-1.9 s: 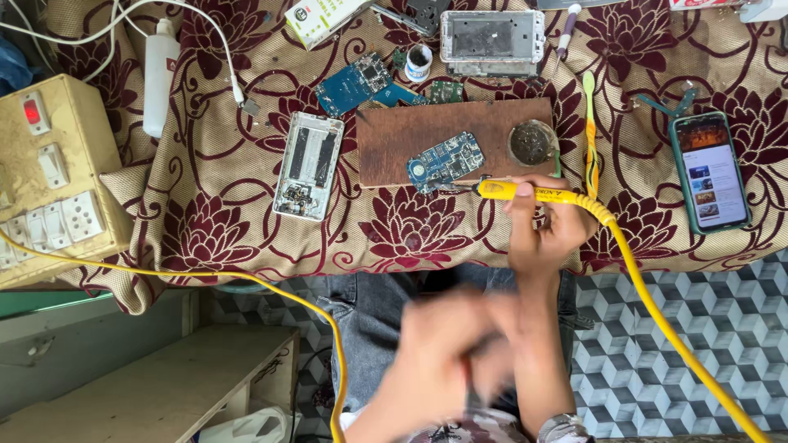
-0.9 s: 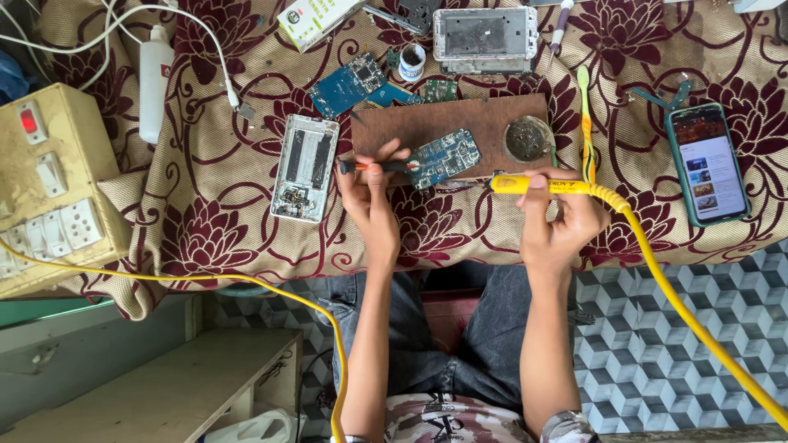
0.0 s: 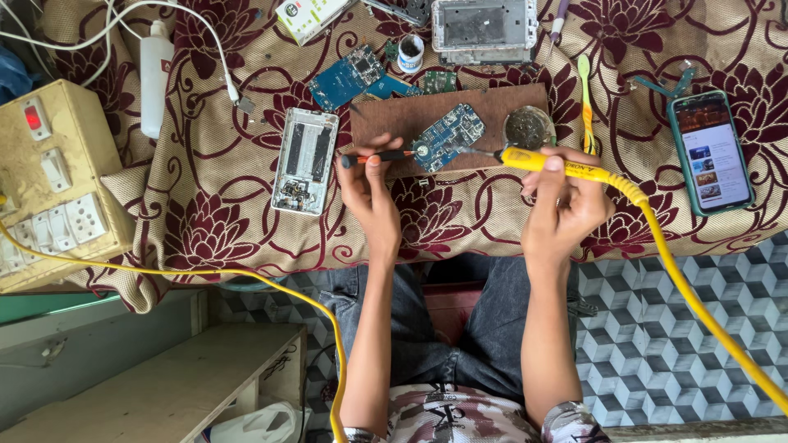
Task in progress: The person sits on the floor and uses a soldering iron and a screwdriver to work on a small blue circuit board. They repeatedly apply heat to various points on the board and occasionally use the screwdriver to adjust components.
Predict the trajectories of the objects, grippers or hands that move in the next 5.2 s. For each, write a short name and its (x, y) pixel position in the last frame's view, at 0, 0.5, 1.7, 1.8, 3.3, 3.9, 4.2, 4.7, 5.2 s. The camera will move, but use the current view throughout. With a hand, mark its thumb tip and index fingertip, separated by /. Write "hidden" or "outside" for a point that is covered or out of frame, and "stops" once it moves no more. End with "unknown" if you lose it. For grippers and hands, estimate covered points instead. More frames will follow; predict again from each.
yellow soldering iron: (542, 162) (530, 166) (532, 179) (534, 179) (530, 183) (521, 181) (528, 187) stops
right hand: (554, 158)/(544, 152) (534, 158)/(528, 155) (534, 170)/(532, 168) (536, 171)/(533, 169) (534, 174)/(531, 171) (522, 175)/(520, 170) (530, 177)/(527, 174) (531, 175)/(527, 174) (537, 175)/(533, 172)

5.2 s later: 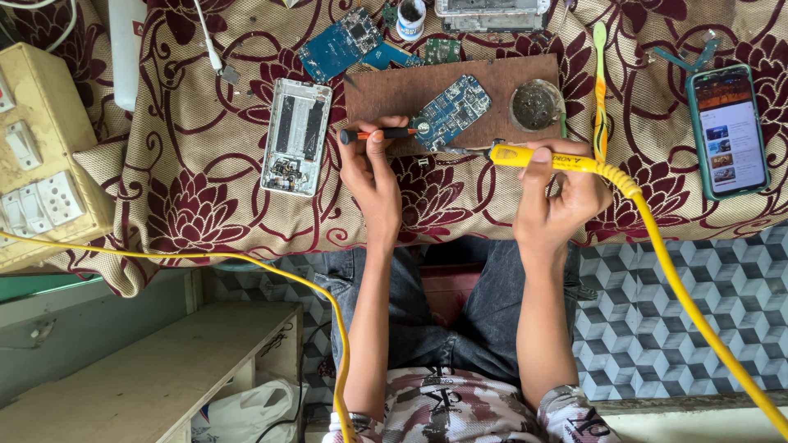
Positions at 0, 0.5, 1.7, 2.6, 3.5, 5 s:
yellow soldering iron: (534, 159) (534, 161) (532, 159) (605, 142) (615, 136) (619, 134)
right hand: (540, 148)/(536, 145) (541, 152)/(537, 149) (542, 150)/(534, 150) (634, 142)/(625, 138) (635, 128)/(622, 129) (639, 129)/(630, 128)

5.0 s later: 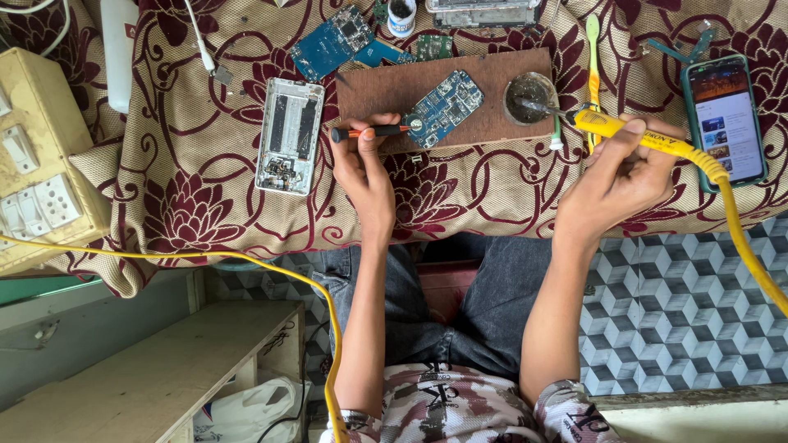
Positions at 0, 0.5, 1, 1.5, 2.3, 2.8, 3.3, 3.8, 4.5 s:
yellow soldering iron: (616, 130) (627, 128) (542, 141) (538, 143) (541, 143) (547, 141) (543, 142) (538, 143) (533, 147)
right hand: (636, 126)/(627, 125) (660, 132)/(649, 123) (561, 129)/(551, 132) (558, 129)/(544, 133) (559, 131)/(547, 136) (567, 130)/(554, 132) (562, 132)/(550, 134) (556, 134)/(544, 137) (546, 137)/(537, 134)

